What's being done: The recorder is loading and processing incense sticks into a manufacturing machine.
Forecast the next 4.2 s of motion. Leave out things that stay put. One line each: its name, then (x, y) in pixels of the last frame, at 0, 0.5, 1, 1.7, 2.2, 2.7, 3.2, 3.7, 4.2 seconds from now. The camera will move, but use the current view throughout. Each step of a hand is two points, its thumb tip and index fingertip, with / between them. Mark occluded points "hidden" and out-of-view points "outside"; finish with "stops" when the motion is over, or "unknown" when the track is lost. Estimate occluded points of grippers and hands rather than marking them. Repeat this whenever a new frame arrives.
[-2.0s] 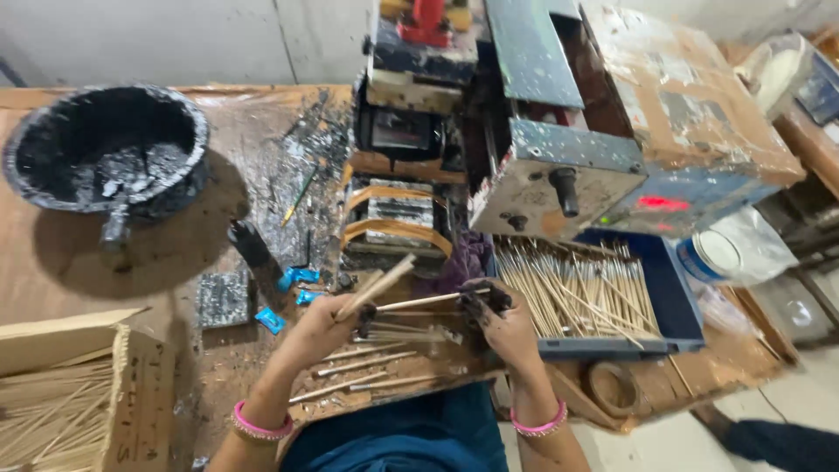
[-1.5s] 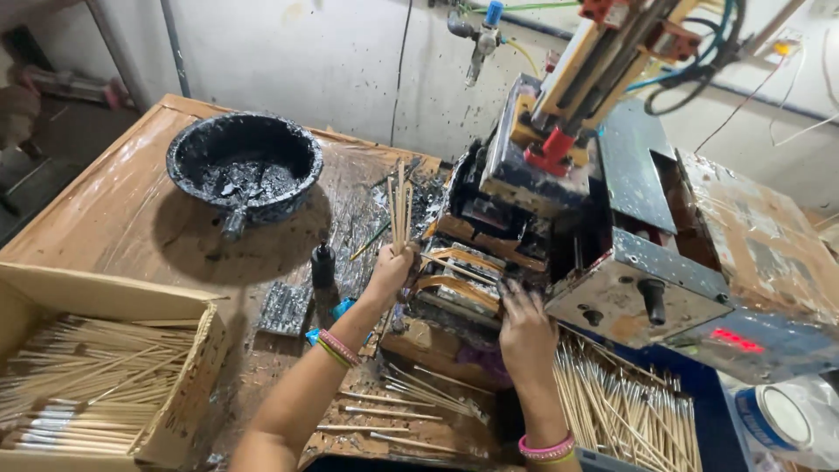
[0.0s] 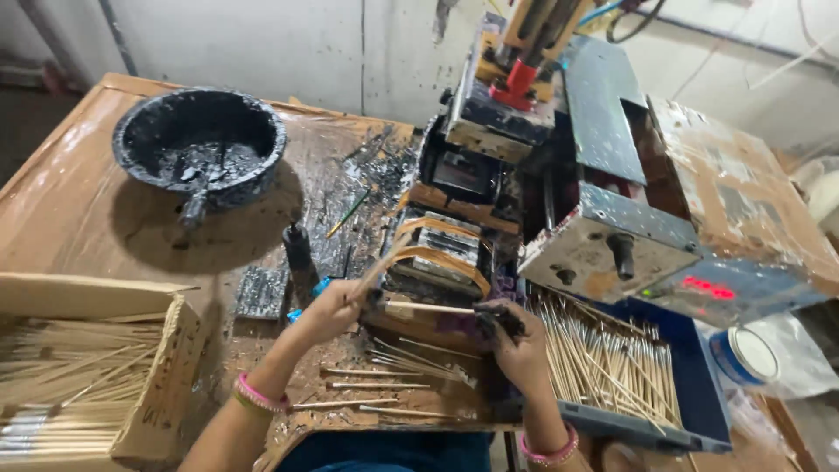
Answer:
small bundle of wooden sticks: (378, 267) (377, 183) (338, 220) (388, 283) (363, 183) (361, 216) (344, 335) (351, 199) (369, 189)
thin wooden stick: (435, 308) (435, 234) (447, 266) hidden hidden hidden hidden hidden hidden
thin wooden stick: hidden hidden hidden (452, 312) (429, 235) (426, 238) hidden hidden hidden
left hand: (359, 305)/(357, 311) (390, 214)/(389, 230) (350, 236)/(362, 244) (371, 312)/(368, 318) (380, 219)/(384, 229) (363, 244)/(370, 256) (334, 348)/(343, 334) (361, 227)/(360, 247) (386, 220)/(383, 237)
right hand: (486, 319)/(481, 311) (484, 272)/(475, 247) (508, 295)/(509, 279) (498, 324)/(496, 311) (475, 271)/(466, 246) (475, 264)/(473, 253) (536, 382)/(548, 362) (480, 290)/(466, 261) (482, 280)/(475, 257)

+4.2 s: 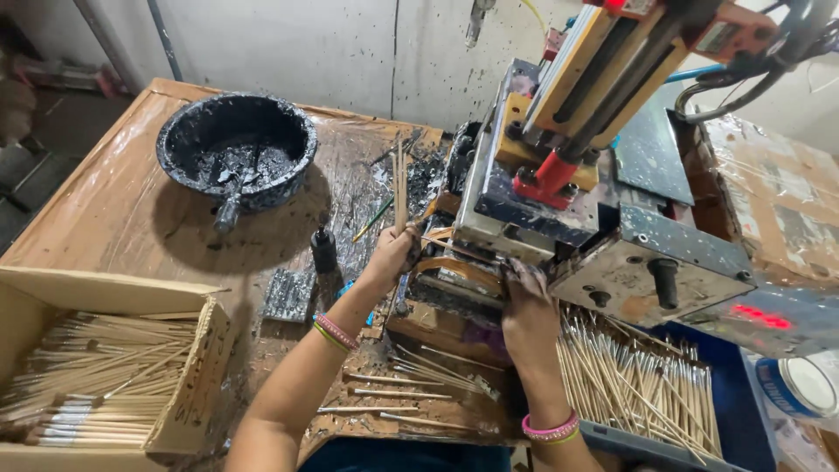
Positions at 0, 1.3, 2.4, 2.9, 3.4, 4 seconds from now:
small bundle of wooden sticks: (400, 194) (395, 202) (334, 261) (410, 280) (408, 197) (372, 242)
thin wooden stick: hidden (455, 263) (590, 356) hidden hidden hidden
thin wooden stick: hidden hidden (361, 259) (463, 314) (464, 249) (497, 311)
left hand: (416, 226)/(412, 244) (394, 239)/(394, 252) (342, 291)/(355, 286) (405, 294)/(408, 307) (416, 227)/(416, 239) (371, 275)/(373, 254)
right hand: (515, 294)/(509, 269) (511, 302)/(498, 274) (596, 397)/(604, 383) (525, 343)/(515, 325) (514, 285)/(505, 262) (547, 352)/(552, 333)

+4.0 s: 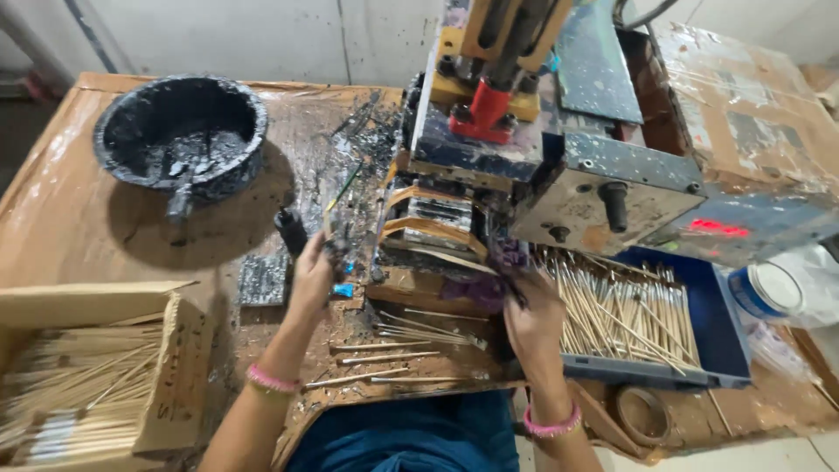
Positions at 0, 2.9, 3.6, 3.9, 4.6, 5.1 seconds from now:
large bundle of wooden sticks: hidden outside (256, 360) (264, 349) (332, 153) (327, 155)
left hand: (331, 249)/(331, 228) outside (280, 376)/(254, 352) (284, 370)/(279, 350) (363, 192)/(361, 184) (355, 193)/(356, 183)
right hand: (513, 291)/(514, 272) (354, 348)/(335, 329) (224, 381)/(216, 357) (302, 348)/(299, 310) (480, 230)/(467, 209) (480, 221)/(476, 211)

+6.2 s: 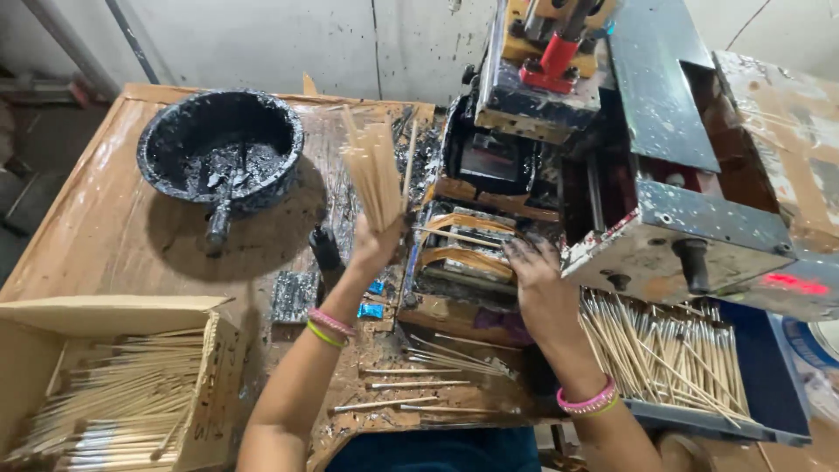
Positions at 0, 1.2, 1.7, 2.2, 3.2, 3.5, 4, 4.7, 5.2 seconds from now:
large bundle of wooden sticks: (375, 177) (327, 370) (412, 277) (392, 166) (291, 310) (307, 343) (396, 315) (369, 177) (363, 198)
thin wooden stick: hidden (387, 350) (470, 289) (472, 231) (517, 346) (504, 357) hidden hidden hidden
thin wooden stick: hidden hidden hidden hidden hidden hidden (467, 355) (456, 237) (447, 242)
left hand: (398, 219)/(401, 217) (358, 386)/(361, 375) (402, 304)/(416, 284) (413, 211)/(414, 208) (330, 336)/(325, 327) (330, 360)/(328, 353) (393, 357)/(406, 338) (398, 221)/(396, 226) (481, 201)/(478, 200)
right hand: (524, 274)/(504, 247) (586, 378)/(597, 359) (502, 293)/(500, 272) (529, 268)/(520, 247) (590, 395)/(577, 367) (579, 396)/(564, 369) (504, 354)/(499, 344) (519, 274)/(504, 241) (527, 292)/(523, 254)

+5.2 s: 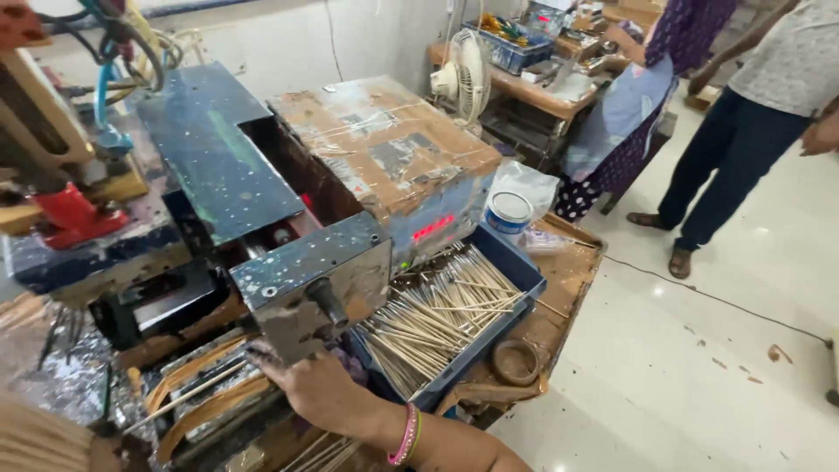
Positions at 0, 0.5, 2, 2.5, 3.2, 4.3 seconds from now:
large bundle of wooden sticks: (39, 439) (33, 387) (58, 375) (61, 364) outside (54, 388)
thin wooden stick: (186, 396) (203, 367) hidden hidden hidden hidden
thin wooden stick: hidden hidden hidden hidden outside (210, 363)
left hand: (207, 319)/(206, 319) (124, 406)/(134, 407) (138, 395)/(145, 396) (136, 395)/(144, 390) outside (132, 408)/(138, 402)
right hand: (291, 377)/(257, 352) (273, 357)/(247, 346) (276, 351)/(246, 340) (279, 345)/(261, 337) (388, 392)/(384, 366) (280, 345)/(269, 334)

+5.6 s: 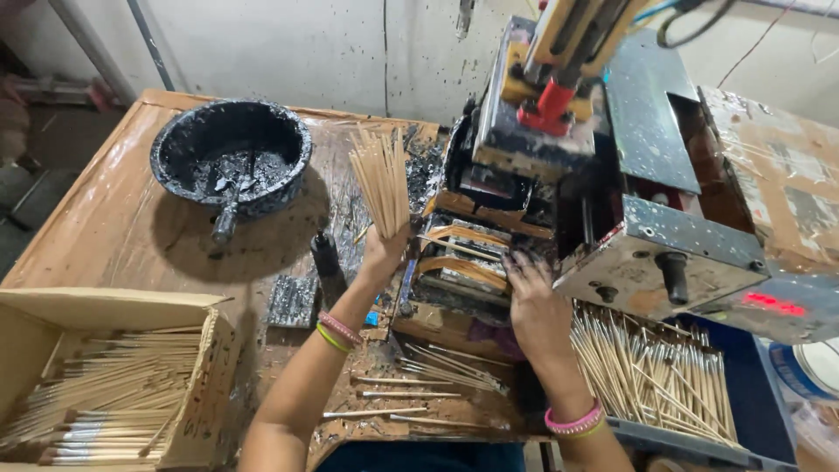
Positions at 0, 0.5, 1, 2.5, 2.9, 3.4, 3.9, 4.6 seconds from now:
large bundle of wooden sticks: (383, 186) (382, 186) (287, 309) (366, 269) (301, 350) (369, 237) (381, 189) (300, 308)
thin wooden stick: (461, 248) (472, 255) (597, 363) hidden hidden hidden hidden hidden
thin wooden stick: hidden hidden (362, 296) (462, 262) (596, 368) hidden hidden hidden
thin wooden stick: hidden hidden hidden hidden hidden (456, 299) (460, 246) hidden
left hand: (407, 225)/(408, 233) (405, 226)/(409, 224) (309, 338)/(315, 319) (377, 302)/(379, 296) (333, 376)/(336, 366) (386, 276)/(392, 264) (406, 229)/(408, 230) (336, 347)/(338, 335)
right hand: (518, 283)/(505, 256) (515, 283)/(515, 270) (600, 403)/(607, 382) (522, 305)/(518, 290) (598, 401)/(605, 379) (505, 326)/(495, 308) (509, 279)/(505, 257) (594, 406)/(605, 388)

